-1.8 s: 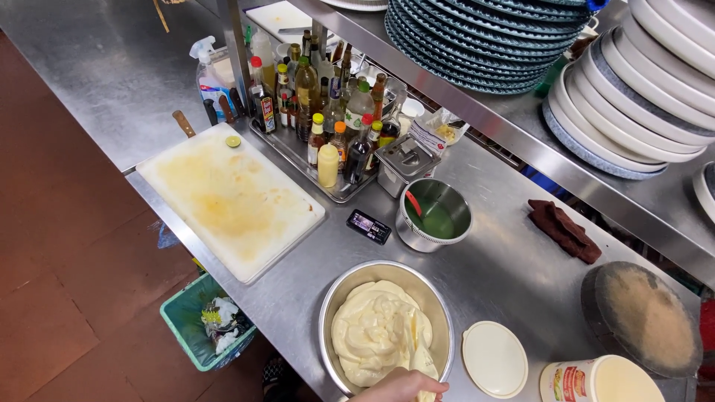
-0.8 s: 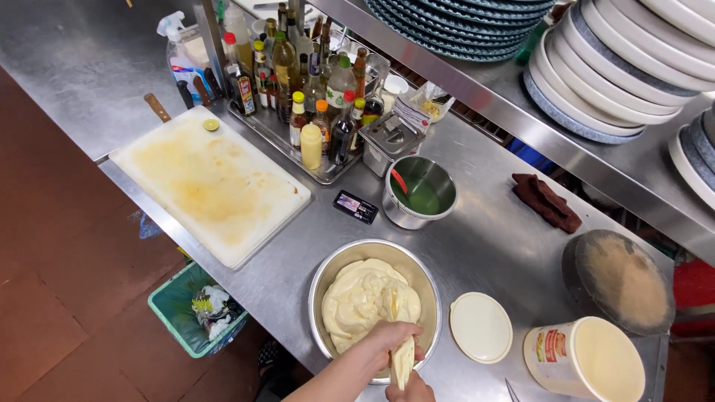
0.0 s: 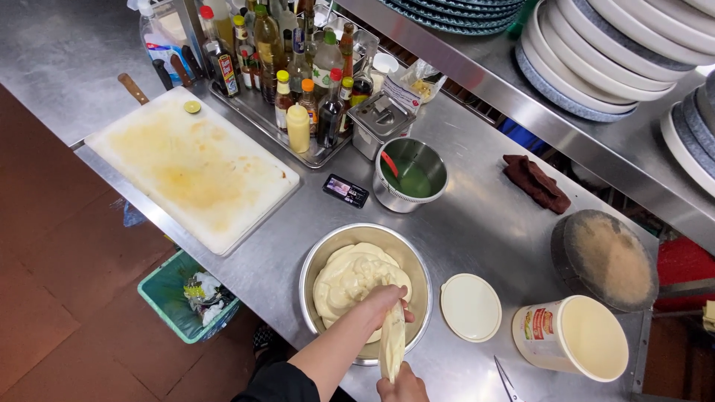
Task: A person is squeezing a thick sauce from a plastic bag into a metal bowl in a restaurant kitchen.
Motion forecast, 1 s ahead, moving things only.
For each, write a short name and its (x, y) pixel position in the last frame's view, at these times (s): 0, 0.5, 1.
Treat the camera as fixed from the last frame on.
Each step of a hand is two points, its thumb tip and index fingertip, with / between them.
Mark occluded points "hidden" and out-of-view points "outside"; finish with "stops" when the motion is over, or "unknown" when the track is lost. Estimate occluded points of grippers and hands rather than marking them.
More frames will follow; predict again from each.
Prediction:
left hand: (405, 289)/(405, 298) (397, 289)/(403, 306) (388, 290)/(397, 308)

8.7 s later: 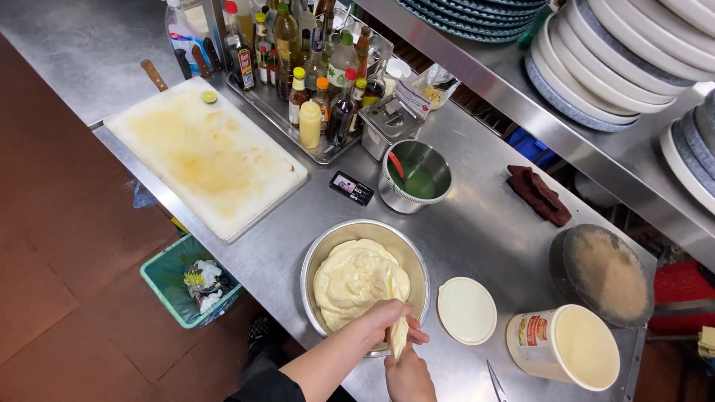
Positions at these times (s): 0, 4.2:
right hand: (393, 360)/(396, 355) (384, 347)/(385, 348)

